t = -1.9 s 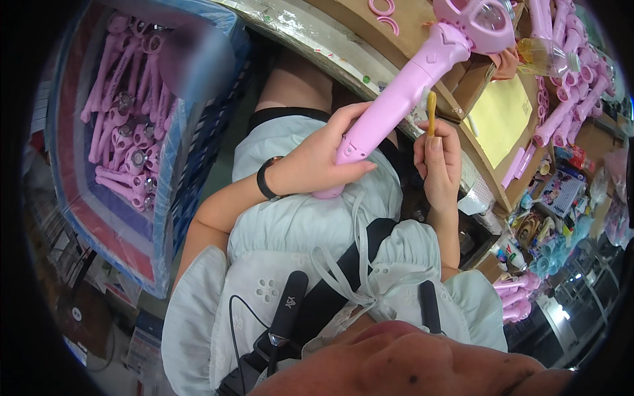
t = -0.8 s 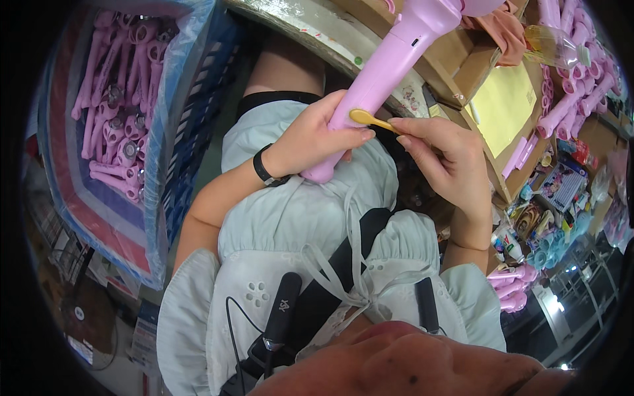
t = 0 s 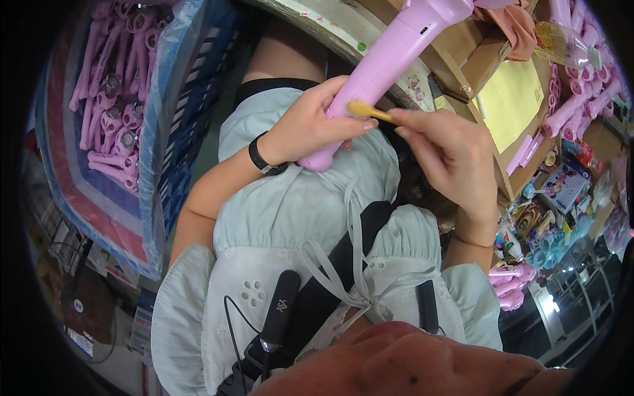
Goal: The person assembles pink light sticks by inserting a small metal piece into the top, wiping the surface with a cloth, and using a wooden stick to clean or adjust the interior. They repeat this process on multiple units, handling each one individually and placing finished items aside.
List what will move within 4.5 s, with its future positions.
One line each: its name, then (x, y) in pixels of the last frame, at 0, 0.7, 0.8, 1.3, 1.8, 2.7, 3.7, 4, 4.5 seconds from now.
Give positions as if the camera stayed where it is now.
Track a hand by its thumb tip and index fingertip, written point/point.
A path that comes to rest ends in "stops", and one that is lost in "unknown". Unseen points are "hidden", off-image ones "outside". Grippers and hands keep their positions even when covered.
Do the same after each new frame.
pink light stick with silver crown: (398, 47) (393, 44) (391, 45) (391, 40) (400, 46) (399, 48) (395, 19) outside outside
yellow toothbrush: (384, 116) (391, 109) (465, 57) (484, 60) (504, 75) (384, 167) (453, 21) stops
left hand: (369, 127)/(372, 99) (368, 127)/(375, 100) (367, 126)/(376, 100) (393, 64)/(401, 55) (420, 84)/(416, 62) (420, 84)/(412, 62) (395, 71)/(384, 22) (382, 7)/outside (370, 12)/outside
right hand: (421, 123)/(414, 106) (432, 109)/(429, 95) (455, 97)/(460, 82) (484, 85)/(491, 64) (494, 99)/(502, 85) (407, 173)/(396, 161) (357, 127)/(379, 84) (327, 133)/(342, 89) (337, 130)/(356, 88)

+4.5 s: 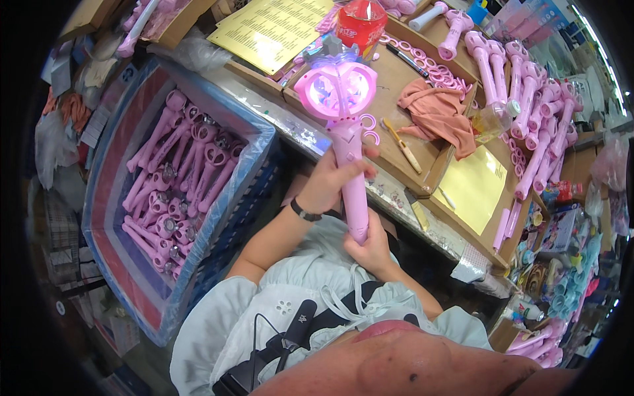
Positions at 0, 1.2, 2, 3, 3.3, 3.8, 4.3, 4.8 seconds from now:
pink light stick with silver crown: (347, 139) (288, 132) (314, 154) (324, 149) (331, 149) (333, 152) stops
slim silver metal tool: (447, 197) (447, 197) (391, 189) (367, 164) (368, 167) (367, 172) (363, 174) (356, 172)
left hand: (355, 153)/(366, 133) (224, 121)/(291, 82) (272, 115)/(329, 113) (326, 139)/(318, 125) (343, 157)/(320, 124) (347, 162)/(322, 126) (350, 173)/(317, 131) (347, 179)/(314, 132)
right hand: (347, 235)/(359, 206) (403, 203)/(410, 191) (385, 189)/(393, 180) (363, 165)/(368, 162) (368, 168)/(368, 168) (367, 173)/(371, 171) (369, 168)/(360, 178) (365, 173)/(358, 174)

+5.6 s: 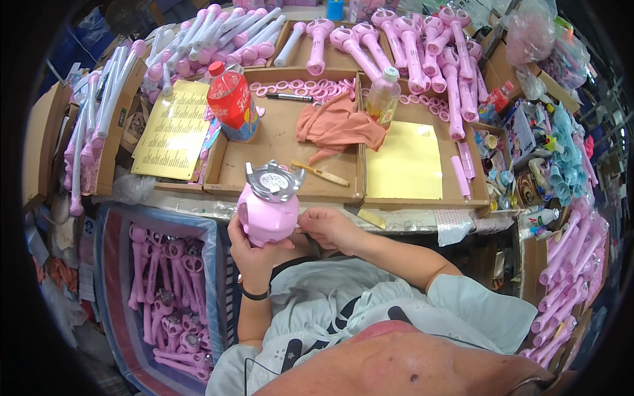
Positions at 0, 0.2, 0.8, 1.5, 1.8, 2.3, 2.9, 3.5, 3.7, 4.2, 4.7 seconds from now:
slim silver metal tool: (298, 229) (296, 225) (302, 225) (291, 216) (292, 216) (295, 214) (306, 214) (306, 216) (306, 218) (301, 220) (300, 219)
left hand: (290, 237)/(242, 211) (279, 234)/(242, 207) (293, 244)/(250, 213) (234, 203)/(266, 200) (236, 204)/(264, 197) (261, 208)/(253, 191) (278, 216)/(235, 191) (276, 219)/(239, 195) (276, 220)/(238, 197) (285, 224)/(242, 201) (275, 220)/(240, 198)
right hand: (300, 221)/(298, 229) (296, 231)/(298, 220) (302, 227)/(300, 231) (296, 221)/(297, 212) (294, 218)/(292, 210) (293, 219)/(296, 212) (298, 215)/(302, 214) (299, 222)/(301, 218) (298, 222)/(303, 219) (301, 219)/(307, 226) (302, 220)/(305, 220)

